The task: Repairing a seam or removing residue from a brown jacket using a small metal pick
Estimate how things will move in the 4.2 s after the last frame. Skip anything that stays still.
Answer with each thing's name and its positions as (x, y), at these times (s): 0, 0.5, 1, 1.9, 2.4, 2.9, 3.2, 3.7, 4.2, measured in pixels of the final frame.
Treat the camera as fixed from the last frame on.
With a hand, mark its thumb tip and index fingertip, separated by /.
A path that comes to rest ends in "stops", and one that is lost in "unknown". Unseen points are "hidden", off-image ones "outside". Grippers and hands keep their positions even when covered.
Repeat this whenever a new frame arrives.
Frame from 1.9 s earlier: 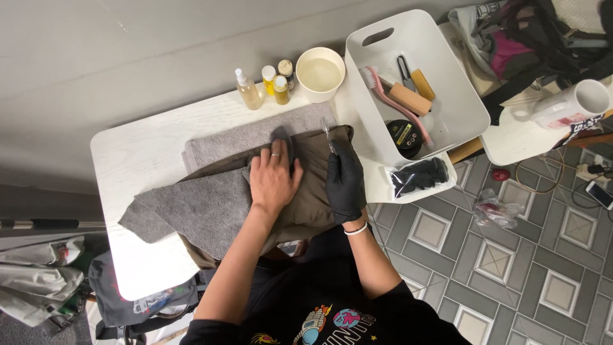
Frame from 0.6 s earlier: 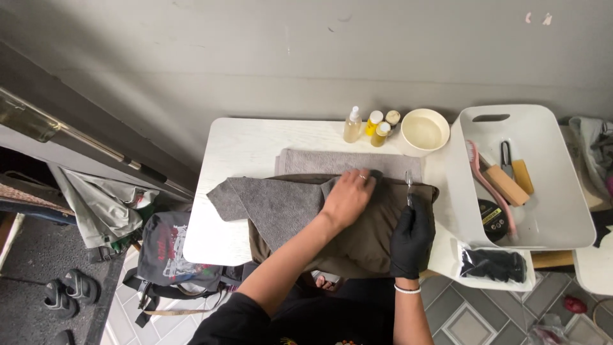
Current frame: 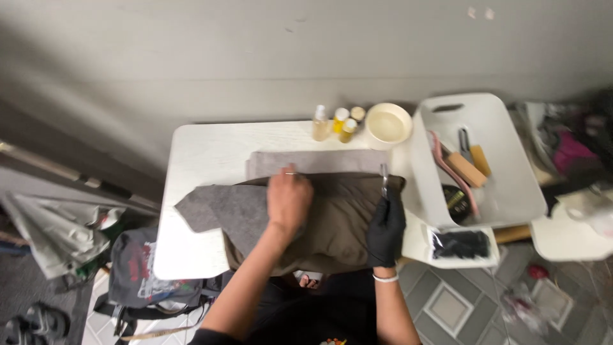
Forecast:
dark gray cleaning cloth: (235, 211) (258, 207) stops
small clear-handled brush: (385, 182) (397, 184) (400, 164) (394, 134) (374, 200) (392, 199) (387, 198) (382, 198) (386, 192)
left hand: (301, 186)/(300, 182) (375, 215)/(369, 178) (370, 218)/(357, 178) (366, 214)/(357, 180) (366, 213)/(356, 178) stops
right hand: (384, 199)/(389, 185) (397, 196)/(403, 180) (400, 179)/(405, 162) (399, 141)/(396, 136) (376, 221)/(378, 202) (392, 217)/(395, 199) (389, 216)/(389, 203) (381, 216)/(382, 202) (388, 207)/(390, 194)

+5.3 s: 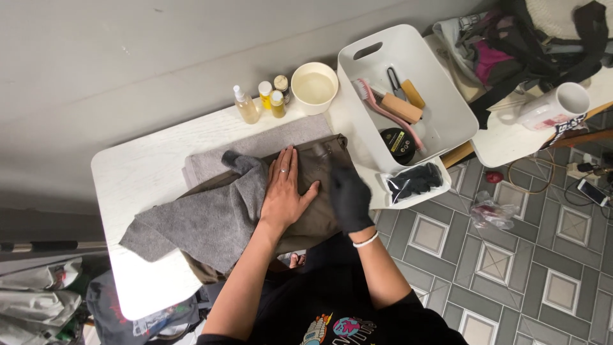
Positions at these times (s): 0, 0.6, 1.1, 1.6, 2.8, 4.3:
small clear-handled brush: (328, 159) (334, 157) (342, 154) (328, 160) (333, 167) (341, 156)
right hand: (333, 176)/(332, 171) (339, 170)/(338, 165) (349, 167)/(348, 163) (337, 172)/(333, 167) (342, 183)/(338, 174) (351, 169)/(344, 155)

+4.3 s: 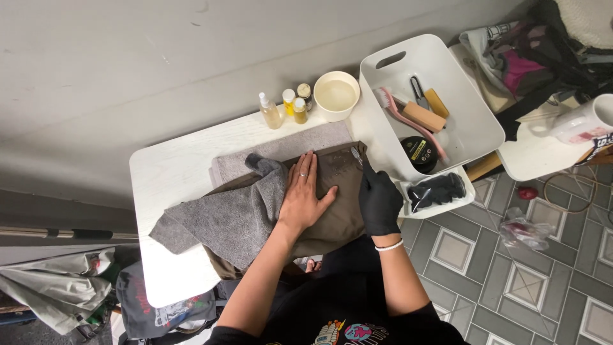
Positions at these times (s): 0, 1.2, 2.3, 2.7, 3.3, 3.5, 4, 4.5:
small clear-handled brush: (360, 161) (364, 155) (338, 173) (334, 166) (349, 172) (354, 166) (342, 171) (363, 157)
right hand: (370, 174)/(363, 161) (370, 173)/(369, 156) (344, 190)/(342, 174) (339, 182)/(337, 166) (357, 187)/(355, 182) (361, 180)/(361, 177) (348, 186)/(345, 180) (371, 169)/(367, 173)

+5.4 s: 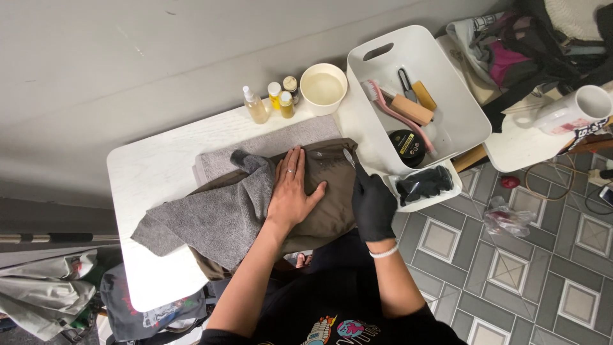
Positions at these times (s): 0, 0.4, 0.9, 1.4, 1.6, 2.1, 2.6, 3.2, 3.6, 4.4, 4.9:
dark gray cleaning cloth: (216, 214) (216, 214) (216, 214) (216, 214) (216, 214) (216, 214) (209, 215) (197, 206) (198, 208) (201, 212) (233, 206)
small clear-handled brush: (352, 163) (349, 164) (327, 167) (341, 165) (347, 162) (331, 160) (348, 150) (341, 155) (344, 155) (350, 154) (359, 153)
left hand: (327, 185)/(303, 151) (327, 185)/(303, 151) (326, 185)/(303, 150) (326, 185)/(303, 151) (327, 186)/(303, 151) (326, 186)/(303, 151) (302, 187)/(293, 165) (152, 211)/(176, 204) (148, 230)/(141, 231) (214, 168)/(171, 150) (252, 142)/(249, 143)
right hand: (361, 178)/(356, 167) (357, 179)/(354, 167) (336, 183)/(333, 173) (349, 183)/(347, 177) (354, 179)/(355, 177) (339, 173)/(335, 163) (352, 163)/(351, 151) (346, 169)/(346, 159) (348, 170)/(348, 160) (354, 165)/(355, 155) (362, 168)/(364, 155)

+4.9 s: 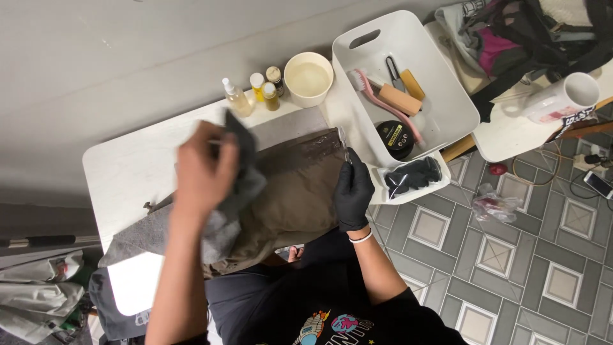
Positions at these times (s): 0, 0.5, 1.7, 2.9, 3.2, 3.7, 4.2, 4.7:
dark gray cleaning cloth: (216, 206) (209, 210) (214, 205) (216, 205) (211, 207) (211, 208) (206, 210) (201, 211)
left hand: (230, 140)/(228, 141) (324, 156)/(318, 151) (321, 144)/(326, 131) (307, 145)/(310, 123) (311, 171)/(324, 152) (305, 169)/(322, 151) (296, 163)/(309, 138) (287, 153)/(293, 128)

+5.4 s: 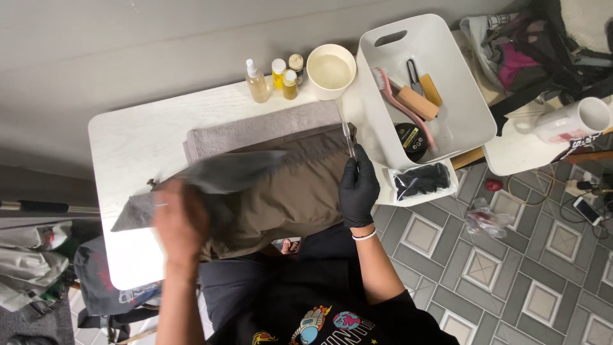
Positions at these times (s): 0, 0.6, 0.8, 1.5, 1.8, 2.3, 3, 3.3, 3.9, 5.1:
brown fabric garment: (273, 199) (273, 199) (273, 199) (273, 199) (273, 199) (273, 199) (284, 215) (262, 216) (254, 207) (265, 215)
dark gray cleaning cloth: (206, 190) (121, 226) (110, 231) (71, 285) stops
small clear-handled brush: (350, 143) (348, 143) (351, 143) (352, 147) (367, 163) (368, 161) (420, 173) (414, 157) (362, 135) (383, 196)
left hand: (187, 200)/(181, 182) (164, 214)/(141, 203) (167, 213)/(126, 208) (226, 257)/(205, 249) (224, 257)/(217, 268) (224, 271)/(224, 266) (197, 270)/(191, 286) (148, 233)/(134, 241) (156, 215)/(125, 203) (190, 267)/(154, 230)
right hand: (354, 159)/(357, 146) (352, 162)/(355, 148) (353, 164)/(355, 149) (356, 166)/(357, 154) (370, 180)/(369, 178) (357, 176)/(371, 162) (410, 192)/(426, 173) (402, 177)/(406, 163) (361, 145)/(365, 134) (376, 205)/(381, 190)

